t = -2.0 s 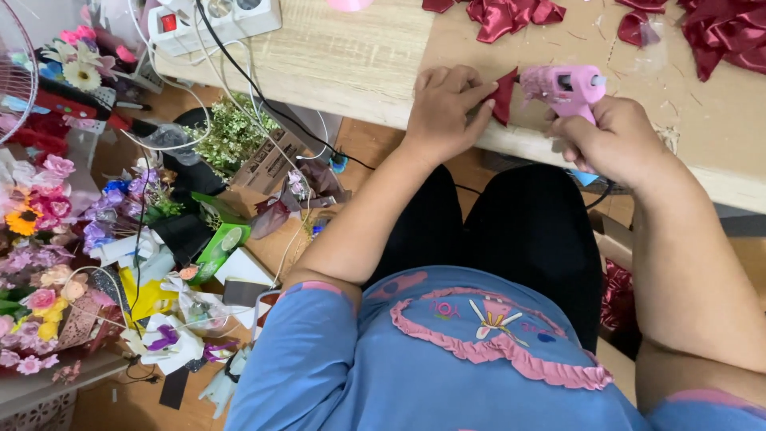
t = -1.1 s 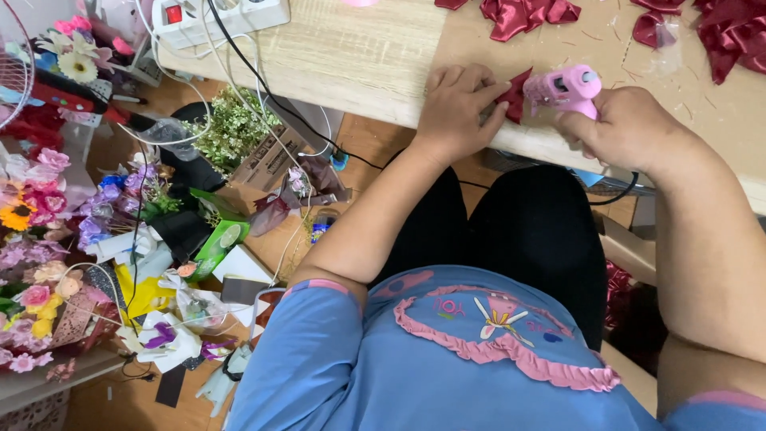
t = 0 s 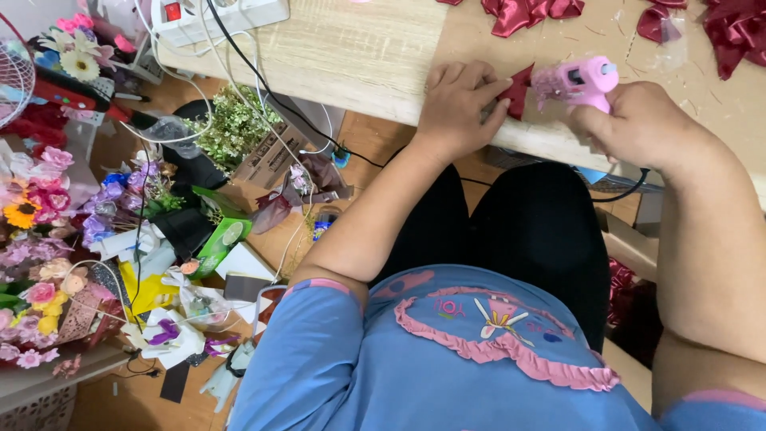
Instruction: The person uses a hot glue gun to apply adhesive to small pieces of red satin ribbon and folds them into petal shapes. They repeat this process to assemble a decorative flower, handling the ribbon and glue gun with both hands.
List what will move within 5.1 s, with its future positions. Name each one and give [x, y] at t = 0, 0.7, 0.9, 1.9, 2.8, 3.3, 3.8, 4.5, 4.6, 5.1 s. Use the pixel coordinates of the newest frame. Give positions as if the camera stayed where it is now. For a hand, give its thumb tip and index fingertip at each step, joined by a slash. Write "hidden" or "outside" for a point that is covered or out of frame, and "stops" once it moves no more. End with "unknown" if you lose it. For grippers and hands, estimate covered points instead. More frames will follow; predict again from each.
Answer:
pink hot glue gun: [579, 83] [572, 99] [570, 98] [616, 80] stops
red satin ribbon piece: [517, 91] [518, 90] [518, 90] [520, 91] [560, 153] [551, 166] [546, 167] [549, 172] [555, 153] [557, 147]
left hand: [506, 103]/[511, 86] [507, 103]/[511, 85] [507, 101]/[511, 85] [509, 99]/[511, 88] [568, 146]/[571, 150] [559, 139]/[562, 160] [556, 142]/[564, 149] [560, 152]/[564, 165] [553, 134]/[560, 144] [554, 133]/[561, 136]
right hand: [575, 112]/[588, 145] [565, 127]/[600, 161] [565, 128]/[598, 160] [618, 115]/[643, 69] [583, 124]/[587, 119] [601, 134]/[576, 137] [611, 150]/[566, 145] [566, 155]/[568, 141] [598, 150]/[610, 118] [549, 172]/[555, 173]

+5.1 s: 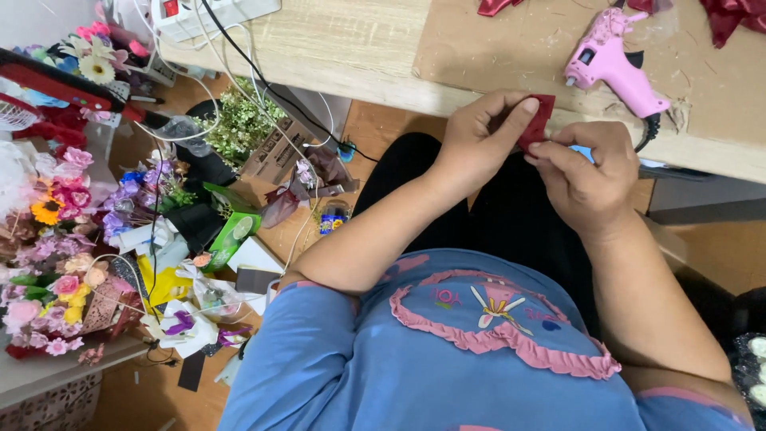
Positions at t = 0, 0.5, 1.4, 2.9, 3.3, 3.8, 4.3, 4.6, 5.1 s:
red satin ribbon piece: [536, 120] [540, 123] [541, 131] [555, 134] [578, 115] hidden hidden hidden hidden
red satin ribbon piece: hidden hidden hidden hidden hidden [717, 13] [670, 21] [564, 72] [499, 69]
left hand: [531, 105]/[540, 109] [532, 119]/[542, 112] [527, 140]/[531, 130] [537, 131]/[539, 127] [555, 116]/[558, 108] outside outside [560, 52]/[565, 46] [481, 62]/[496, 48]
right hand: [531, 146]/[536, 147] [545, 135]/[558, 133] [574, 127]/[616, 117] [571, 128]/[606, 105] [612, 107]/[638, 80] [707, 40]/[730, 34] [715, 30]/[724, 18] [619, 47]/[613, 55] [603, 91]/[623, 40]

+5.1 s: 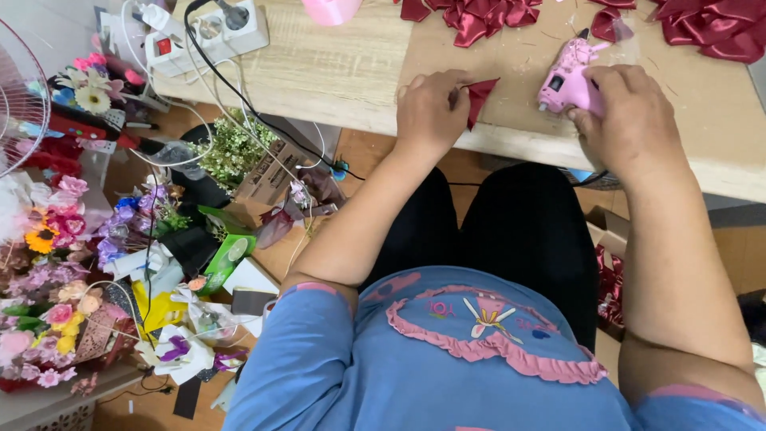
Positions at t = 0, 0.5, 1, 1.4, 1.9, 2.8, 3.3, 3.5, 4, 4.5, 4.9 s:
pink hot glue gun: [571, 80] [654, 45] [547, 97] [535, 88] [530, 88] [544, 87] [534, 102] stops
left hand: [459, 93]/[473, 79] [471, 112]/[479, 87] [479, 114]/[482, 97] stops
right hand: [575, 117]/[590, 71] [622, 80]/[620, 65] [538, 131]/[541, 132] [531, 120]/[543, 129] [527, 120]/[546, 128] [542, 123]/[561, 133] [536, 137]/[562, 149] [532, 135]/[561, 150] [533, 140]/[548, 141] [533, 141]/[548, 136] [531, 142]/[556, 142]

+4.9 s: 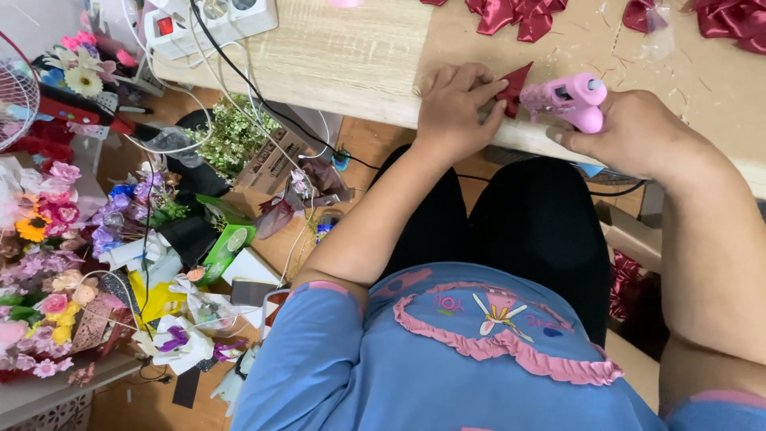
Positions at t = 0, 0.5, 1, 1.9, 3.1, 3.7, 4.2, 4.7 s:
pink hot glue gun: [570, 97] [575, 96] [572, 99] [579, 84] [623, 80] stops
red satin ribbon piece: [513, 89] [514, 88] [514, 89] [513, 89] [513, 92] [531, 127] [538, 150] [531, 160]
left hand: [502, 104]/[507, 86] [502, 104]/[507, 87] [503, 104]/[507, 87] [501, 104]/[506, 86] [506, 86]/[508, 75] [531, 109]/[535, 117] [535, 138]/[547, 150] [532, 142]/[548, 146]
right hand: [557, 137]/[582, 137] [561, 137]/[591, 140] [555, 139]/[582, 138] [561, 126]/[598, 137] [531, 64]/[529, 66] [561, 107]/[561, 92] [569, 122]/[577, 121] [568, 135]/[558, 146]

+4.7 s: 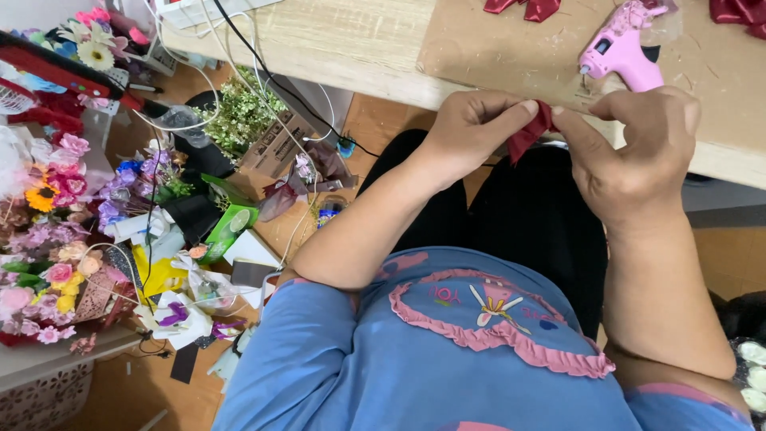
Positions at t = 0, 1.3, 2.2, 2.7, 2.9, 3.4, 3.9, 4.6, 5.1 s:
red satin ribbon piece: [530, 129] [538, 145] [545, 140] [549, 148] [553, 140] [547, 136] [545, 143] [542, 134] [553, 127]
left hand: [532, 110]/[548, 116] [546, 123]/[543, 147] [549, 125]/[558, 124] [553, 135]/[562, 129] [561, 142]/[564, 124] [537, 136]/[542, 136] [538, 142]/[540, 148] [536, 123]/[543, 122] [540, 121]/[546, 117]
right hand: [569, 105]/[558, 115] [571, 123]/[571, 123] [607, 123]/[610, 107] [562, 143]/[590, 92] [571, 132]/[595, 87] [564, 145]/[569, 133] [556, 151]/[558, 152] [585, 136]/[620, 95] [548, 158]/[545, 157]

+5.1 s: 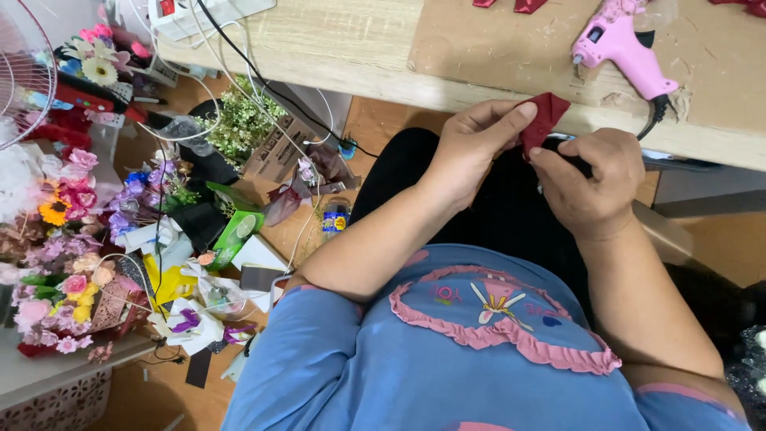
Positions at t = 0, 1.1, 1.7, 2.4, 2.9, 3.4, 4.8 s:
red satin ribbon piece: [542, 119] [549, 119] [540, 114] [544, 134] [540, 138] [543, 144] [538, 139]
left hand: [528, 113]/[534, 109] [532, 127]/[539, 114] [522, 120]/[528, 110] [538, 129]/[536, 121] [526, 128]/[528, 124] [529, 134]/[533, 135] [523, 133]/[530, 132]
right hand: [539, 151]/[536, 150] [557, 134]/[589, 127] [552, 137]/[568, 110] [553, 137]/[552, 139] [549, 145]/[552, 131] [556, 137]/[557, 143] [553, 134]/[601, 70]

